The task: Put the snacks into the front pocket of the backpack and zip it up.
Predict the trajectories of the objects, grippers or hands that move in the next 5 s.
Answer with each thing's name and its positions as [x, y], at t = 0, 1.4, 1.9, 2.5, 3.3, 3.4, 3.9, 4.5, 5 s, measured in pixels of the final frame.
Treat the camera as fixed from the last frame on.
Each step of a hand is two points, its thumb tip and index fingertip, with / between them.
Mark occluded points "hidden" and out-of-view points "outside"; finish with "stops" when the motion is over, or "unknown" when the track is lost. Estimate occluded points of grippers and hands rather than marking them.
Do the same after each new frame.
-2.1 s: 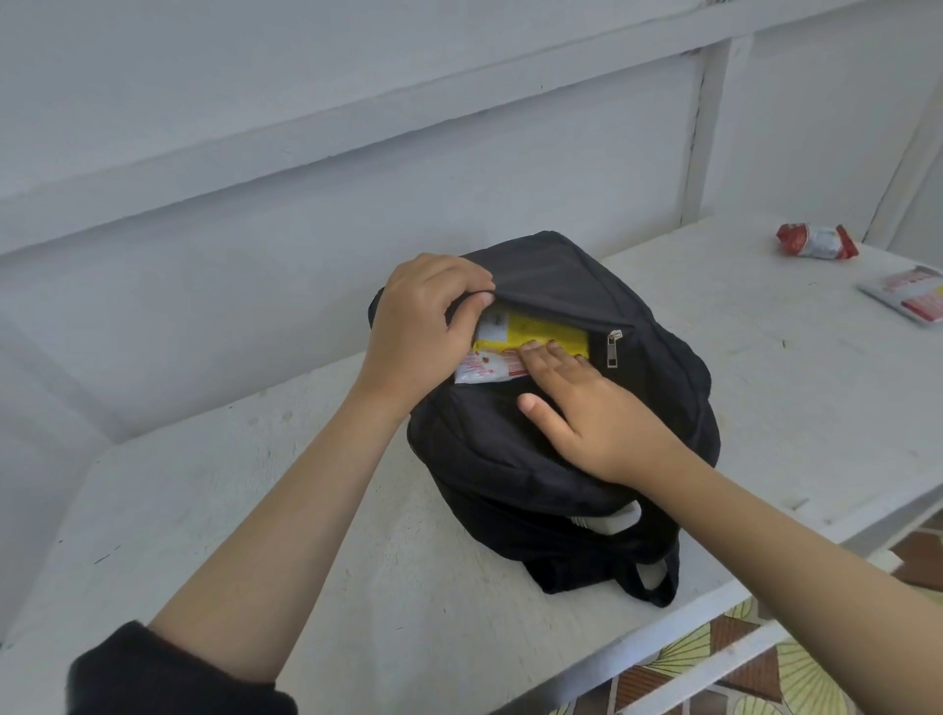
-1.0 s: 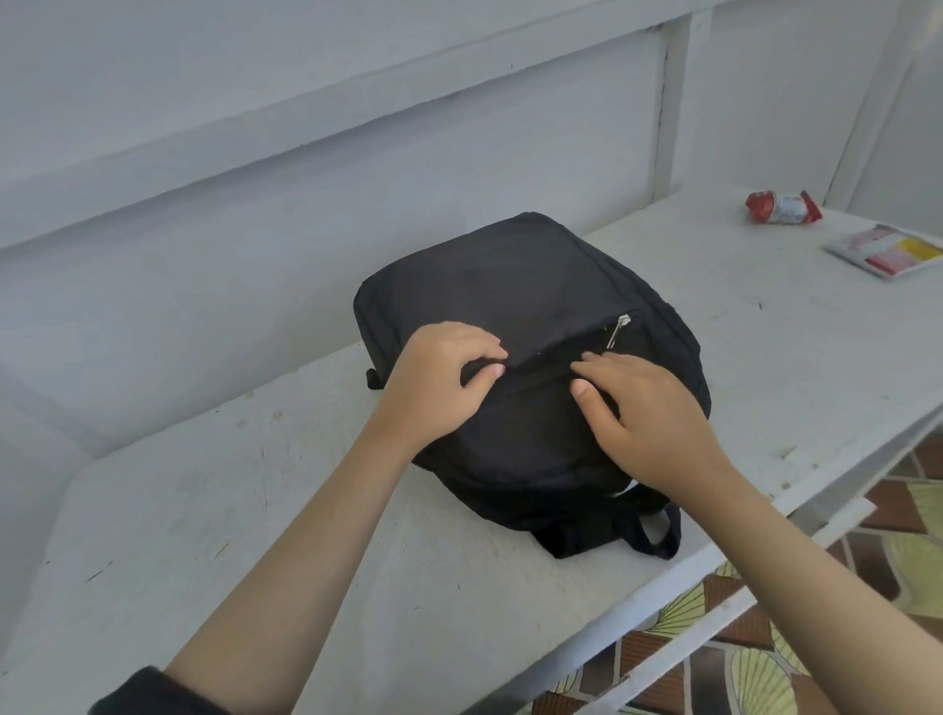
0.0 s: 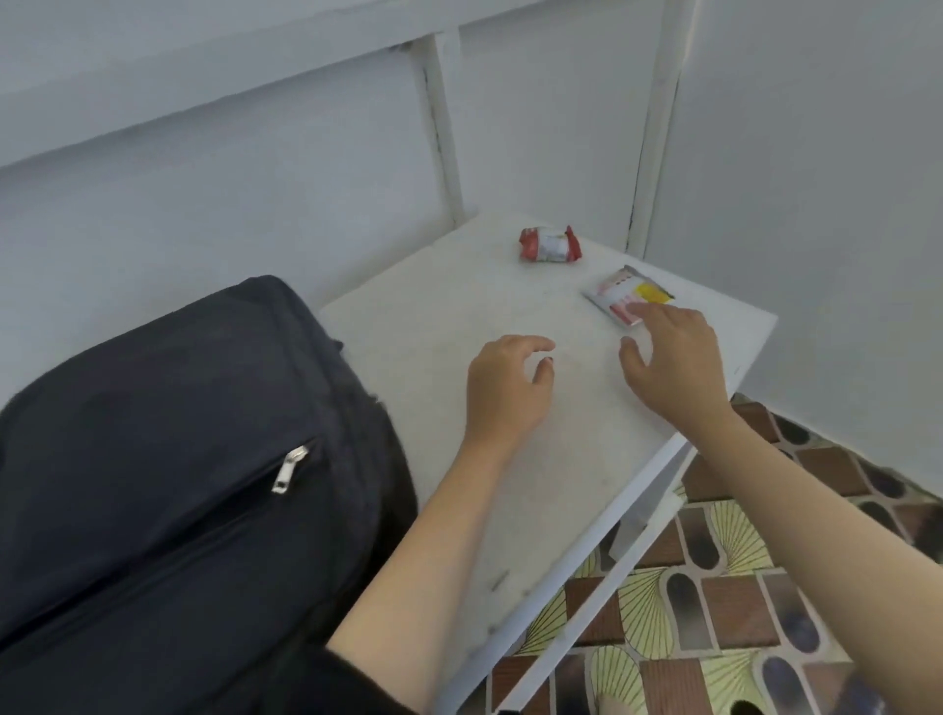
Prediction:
black backpack: [192, 509] [192, 509] [192, 509] [192, 509] [193, 554] [190, 558] [187, 562] [172, 574] [171, 572]
red and white snack packet: [550, 246] [439, 281] [108, 430] [28, 444] outside outside outside outside outside
flat white, pink and yellow snack sachet: [629, 295] [570, 292] [272, 415] [195, 445] [63, 622] [43, 635] [10, 653] outside outside
left hand: [543, 361]/[550, 345] [432, 302]/[430, 249] [97, 447]/[76, 397] [173, 548]/[155, 511] [19, 439]/[45, 430] [14, 441]/[41, 431] [33, 456]/[46, 445] [24, 466]/[47, 457] [43, 480]/[59, 467]
right hand: [629, 340]/[633, 315] [559, 310]/[553, 290] [302, 427]/[292, 386] [233, 447]/[243, 390] [189, 551]/[173, 527] [177, 547]/[155, 532] [174, 612]/[185, 543] [59, 645]/[128, 509] [94, 615]/[199, 522]

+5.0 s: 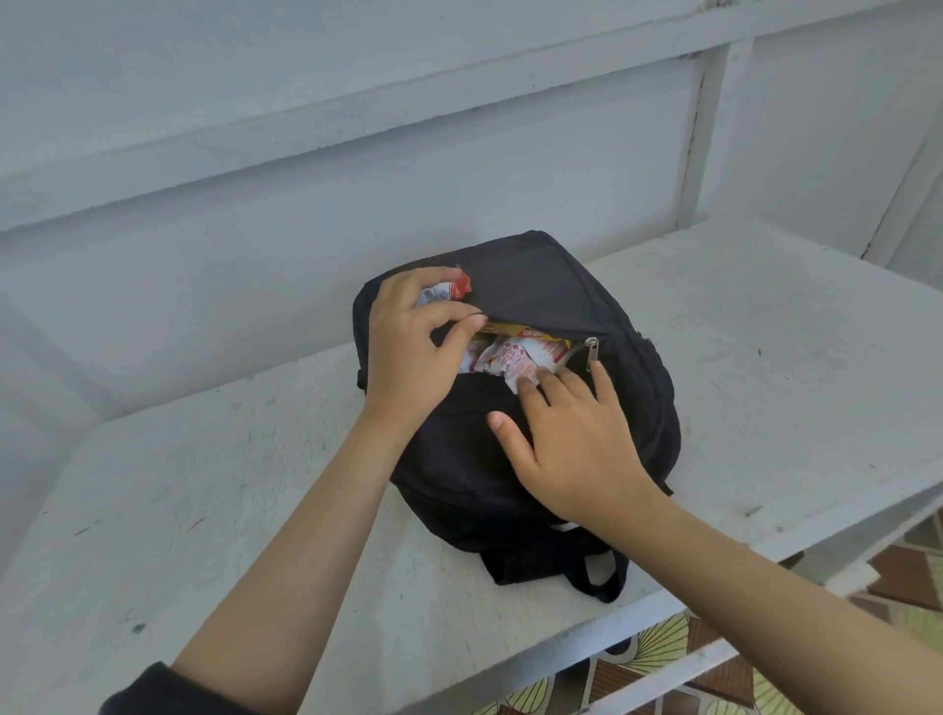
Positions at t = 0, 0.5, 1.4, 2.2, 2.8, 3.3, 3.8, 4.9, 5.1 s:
red and white snack packet: [439, 289] [432, 294] [443, 288] [470, 391] [455, 377] [451, 368] [452, 402] stops
left hand: [477, 311]/[477, 309] [456, 360]/[455, 338] [430, 406]/[426, 382] [413, 341]/[414, 336] [418, 351]/[423, 342] [416, 351]/[421, 344] [423, 398]/[430, 378] [578, 368]/[590, 366] [596, 365]/[601, 365]
right hand: [493, 405]/[520, 383] [500, 401]/[500, 387] [442, 296]/[451, 264] [468, 405]/[483, 378] [458, 425]/[445, 384] [436, 433]/[419, 383] [574, 380]/[585, 365] [612, 379]/[610, 386] [616, 381]/[611, 396]

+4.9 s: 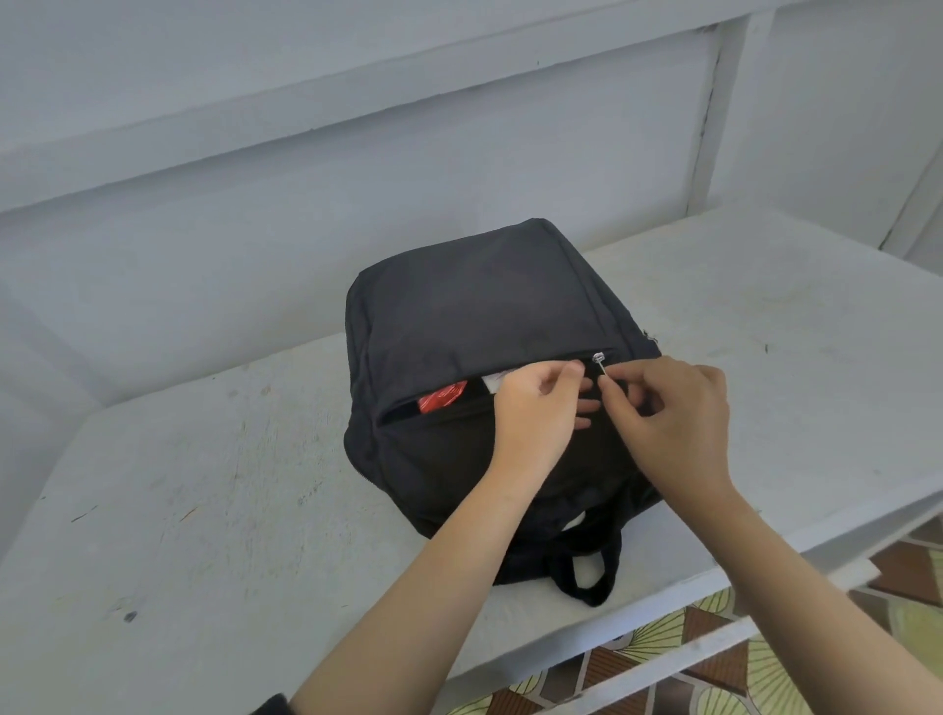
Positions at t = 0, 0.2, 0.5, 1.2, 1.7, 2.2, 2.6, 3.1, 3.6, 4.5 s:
black backpack: [498, 401] [502, 398] [510, 397] [514, 393] [519, 396] [520, 394] [511, 395] [513, 395] [520, 391] [524, 380]
left hand: [573, 365]/[586, 363] [592, 363]/[598, 363] [596, 369]/[603, 364] [474, 413]/[485, 416] [365, 451]/[373, 450] [494, 376]/[483, 330] [527, 401]/[508, 347] [523, 402]/[506, 349] [537, 404]/[534, 360] [641, 461]/[640, 463]
right hand: [607, 378]/[605, 385] [611, 381]/[606, 395] [629, 367]/[610, 355] [598, 360]/[593, 345] [600, 356]/[595, 343] [638, 335]/[646, 284] [653, 334]/[634, 346] [672, 379]/[687, 402] [681, 466]/[679, 480] [708, 441]/[676, 428]

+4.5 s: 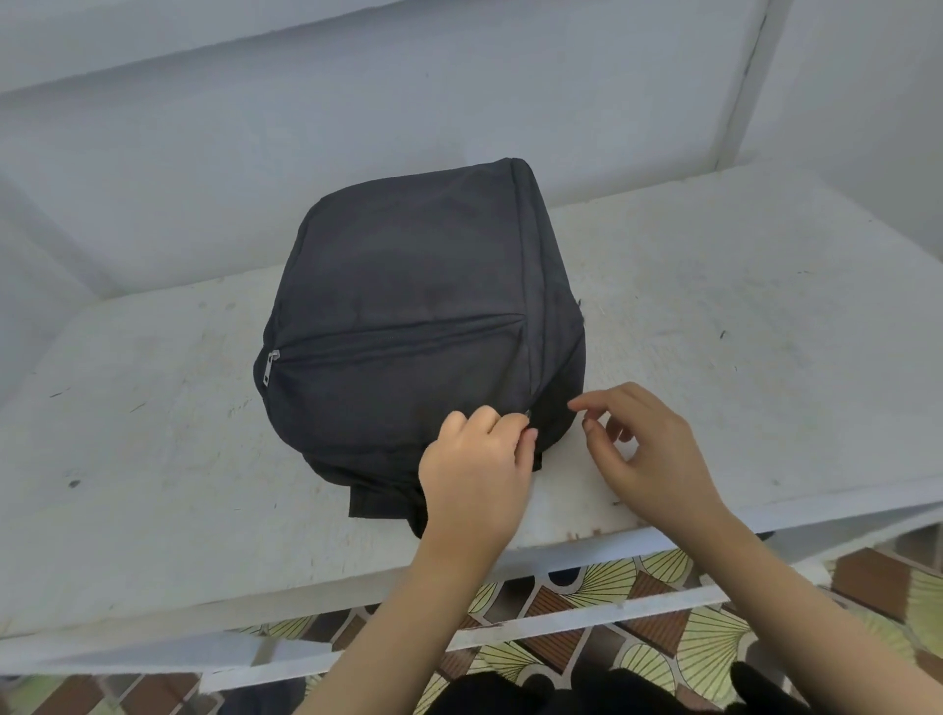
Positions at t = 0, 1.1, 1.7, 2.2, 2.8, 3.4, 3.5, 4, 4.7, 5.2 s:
left hand: [525, 430]/[522, 433] [451, 461]/[453, 478] [407, 505]/[409, 514] [339, 527]/[342, 533] [293, 511]/[295, 519] [236, 422]/[243, 428] [237, 405]/[244, 414] [265, 344]/[267, 353] [366, 504]/[384, 436] [391, 498]/[400, 434]
right hand: [589, 423]/[568, 404] [556, 410]/[555, 400] [481, 454]/[463, 437] [408, 490]/[419, 442] [391, 492]/[369, 460] [393, 491]/[375, 462] [394, 492]/[376, 460] [392, 502]/[379, 467] [455, 501]/[419, 457] [494, 439]/[445, 434]

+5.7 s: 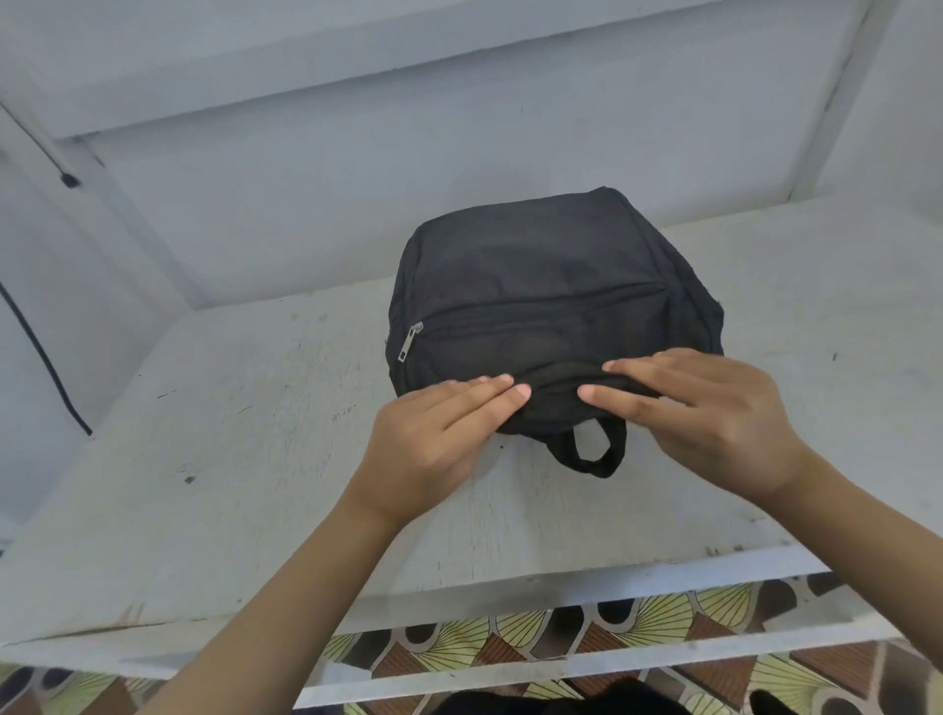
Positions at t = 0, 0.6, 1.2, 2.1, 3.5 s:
black backpack: [554, 314] [564, 167] [531, 126] [517, 107] [499, 140]
left hand: [494, 400]/[518, 383] [464, 44]/outside [468, 143]/outside [464, 160]/[349, 58] [431, 266]/[378, 225]
right hand: [637, 378]/[588, 377] [626, 188]/outside [603, 41]/outside [574, 178]/[628, 77] [595, 219]/[610, 187]

